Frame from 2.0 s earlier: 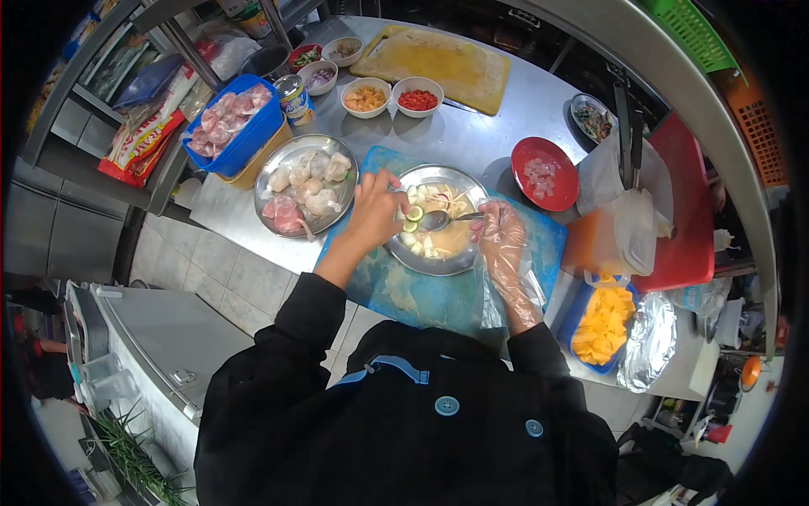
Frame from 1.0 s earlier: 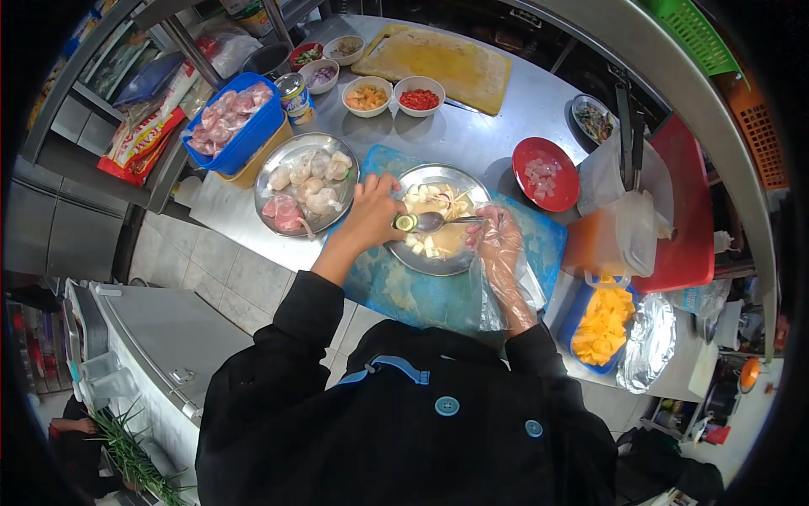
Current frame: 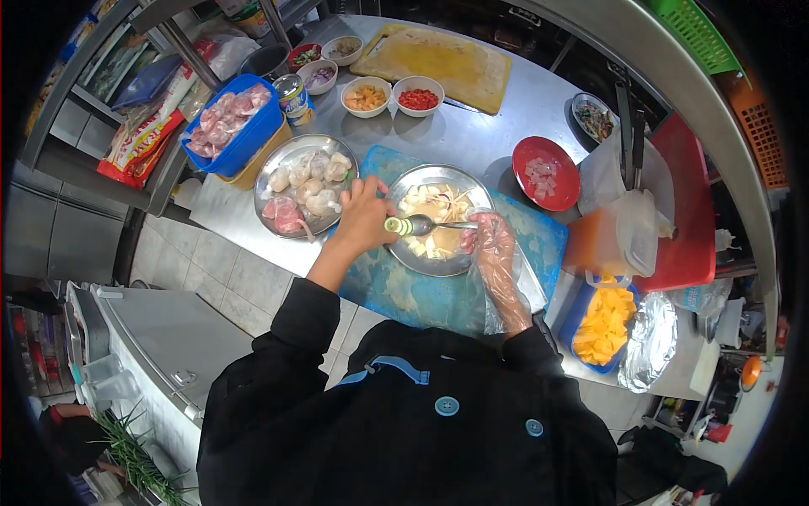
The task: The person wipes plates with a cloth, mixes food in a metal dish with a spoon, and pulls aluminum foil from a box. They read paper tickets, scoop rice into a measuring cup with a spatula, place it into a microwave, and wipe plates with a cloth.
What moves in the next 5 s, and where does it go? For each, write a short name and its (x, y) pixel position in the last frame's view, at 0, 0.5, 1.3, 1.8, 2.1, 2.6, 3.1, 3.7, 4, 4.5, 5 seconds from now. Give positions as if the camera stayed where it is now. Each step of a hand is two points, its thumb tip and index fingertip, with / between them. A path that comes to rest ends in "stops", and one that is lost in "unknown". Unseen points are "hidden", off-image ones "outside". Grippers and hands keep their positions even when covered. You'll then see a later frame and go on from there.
metal spoon: (437, 225) (437, 228) (599, 367) outside outside outside outside outside outside outside (626, 453)
cucumber slices: (397, 225) (397, 226) (613, 360) outside outside outside outside outside outside outside hidden
left hand: (390, 238)/(392, 221) (396, 236)/(397, 218) (490, 282)/(495, 266) (572, 505)/(582, 503) outside outside outside outside outside outside (594, 424)/(603, 422)
right hand: (483, 215)/(473, 218) (486, 219)/(476, 222) (625, 395)/(614, 385) outside outside outside outside outside outside outside (635, 475)/(634, 461)

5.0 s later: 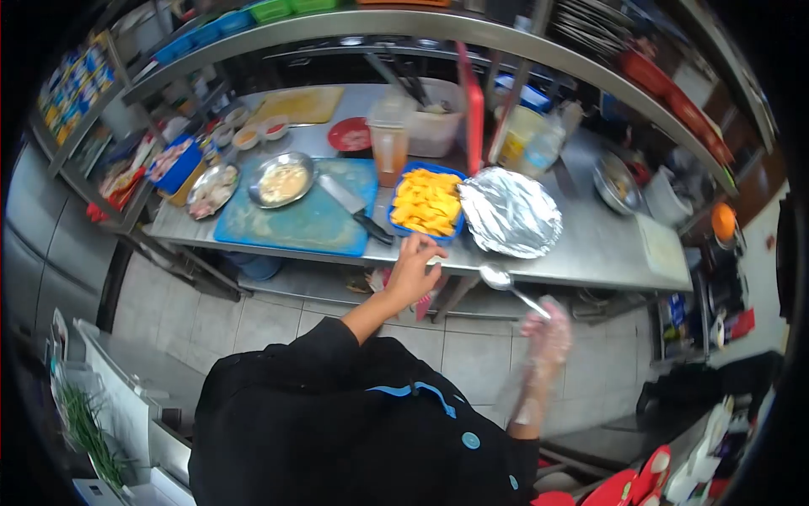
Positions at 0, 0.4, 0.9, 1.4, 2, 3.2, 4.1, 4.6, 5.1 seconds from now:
metal spoon: (514, 290) (388, 218) (292, 168) (296, 162) (301, 143) (305, 100) hidden hidden hidden
metal dish of vegetables in sauce: (282, 180) (282, 180) (282, 180) (280, 180) (289, 155) (342, 128) (355, 110) hidden hidden
left hand: (437, 267)/(443, 258) (253, 196)/(252, 189) (252, 201)/(251, 202) (256, 202)/(256, 199) (261, 173)/(262, 169) (317, 143)/(317, 140) (390, 248)/(413, 236) (461, 333)/(462, 332) (514, 331)/(514, 328)
right hand: (557, 315)/(548, 304) (302, 186)/(300, 184) (309, 160)/(307, 164) (311, 154)/(310, 158) (315, 142)/(316, 143) (341, 77)/(339, 86) (435, 236)/(430, 233) (538, 411)/(535, 406) (607, 400)/(600, 395)

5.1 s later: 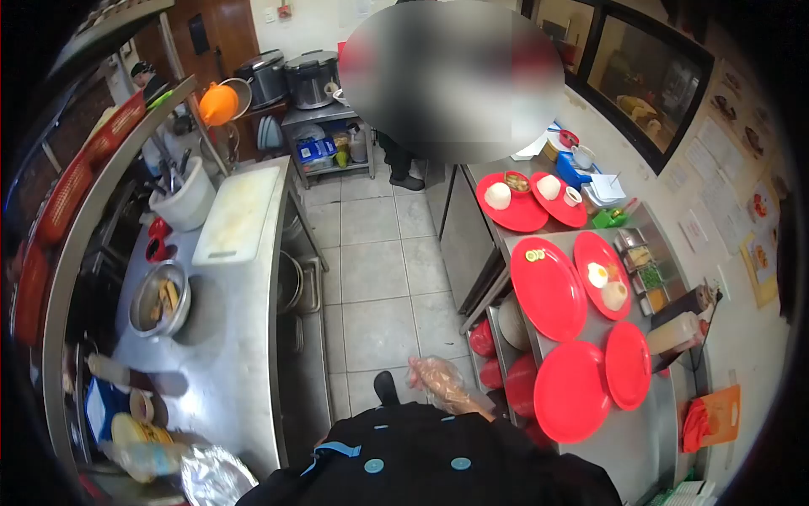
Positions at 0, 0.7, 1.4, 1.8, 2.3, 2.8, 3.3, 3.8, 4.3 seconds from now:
yellow aluminum foil box: hidden hidden hidden hidden hidden hidden hidden outside (459, 116)
left hand: (343, 436)/(339, 431) (350, 285)/(348, 286) (376, 183)/(376, 187) (454, 157)/(455, 158) (466, 139)/(470, 144) (484, 145)/(483, 139) (483, 142)/(481, 139) (496, 72)/(516, 72) (452, 103)/(463, 114)
right hand: (418, 364)/(410, 367) (415, 196)/(416, 199) (424, 131)/(422, 138) (449, 162)/(450, 171) (587, 100)/(602, 104) unknown

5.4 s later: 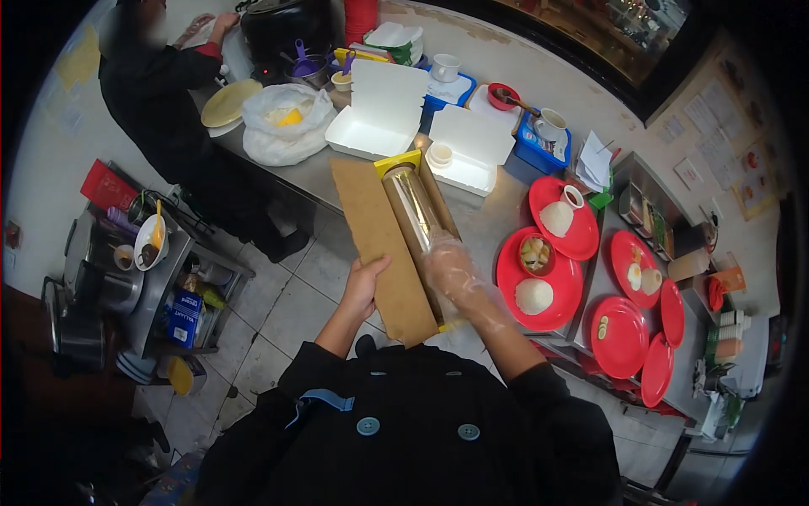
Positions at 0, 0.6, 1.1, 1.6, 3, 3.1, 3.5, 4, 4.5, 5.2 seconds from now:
yellow aluminum foil box: (404, 247) (405, 249) (388, 250) (384, 244) (368, 239) stops
aluminum foil sheet: hidden (436, 240) (461, 212) (483, 216) (517, 246) (514, 248) (549, 235) (460, 189) (450, 189) (450, 189)
left hand: (388, 257)/(393, 247) (380, 252)/(384, 242) (360, 257)/(364, 244) (349, 251)/(351, 239) (332, 246)/(333, 235) (329, 244)/(329, 233) (329, 240)/(331, 230) stops
right hand: (430, 252)/(434, 238) (443, 217)/(445, 218) (487, 166)/(494, 170) (524, 178)/(529, 177) (574, 260)/(576, 253) (574, 259)/(575, 252) (613, 236)/(612, 236) (499, 174)/(498, 173) (396, 209)/(408, 202) (484, 103)/(494, 111)

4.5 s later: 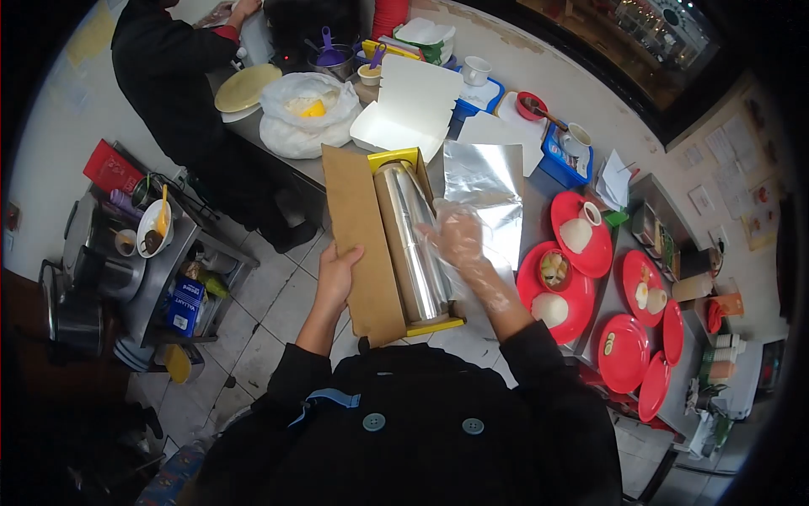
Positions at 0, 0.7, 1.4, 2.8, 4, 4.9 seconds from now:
yellow aluminum foil box: (393, 244) (389, 245) (392, 239) (397, 237) (399, 234) (434, 230)
aluminum foil sheet: hidden (486, 201) (505, 223) (504, 193) (557, 180) (557, 180)
left hand: (360, 246)/(362, 233) (360, 249)/(362, 233) (361, 244)/(361, 229) (357, 240)/(357, 226) (357, 229)/(359, 216) (382, 230)/(384, 234)
right hand: (428, 218)/(441, 212) (545, 130)/(551, 137) (583, 195)/(583, 202) (571, 186)/(569, 185) (545, 240)/(565, 217) (425, 309)/(498, 289)

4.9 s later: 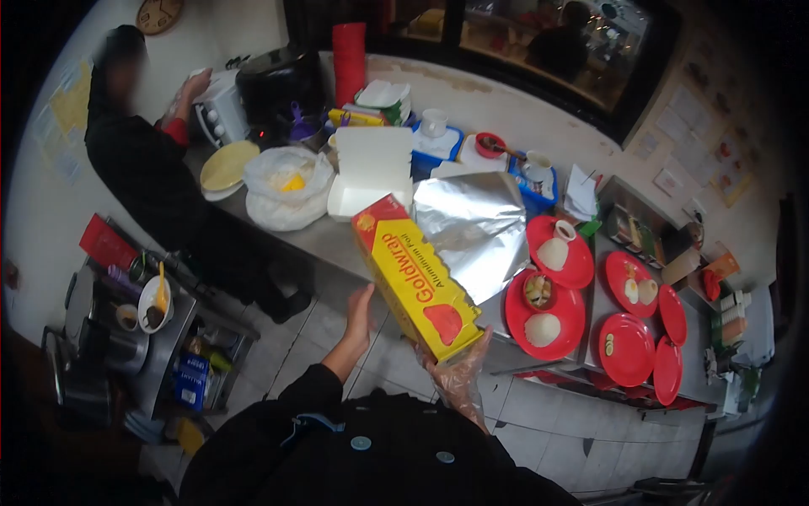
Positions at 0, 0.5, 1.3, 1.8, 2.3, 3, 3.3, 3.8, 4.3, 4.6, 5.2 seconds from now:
yellow aluminum foil box: (418, 278) (493, 245) hidden hidden hidden hidden hidden hidden hidden hidden hidden
white paper ticket: hidden hidden hidden hidden hidden hidden hidden (638, 109) (627, 136) (539, 273) (569, 252)
left hand: (372, 286)/(375, 290) (445, 281)/(446, 254) unknown
right hand: (422, 349)/(484, 317) (543, 340)/(615, 306) unknown

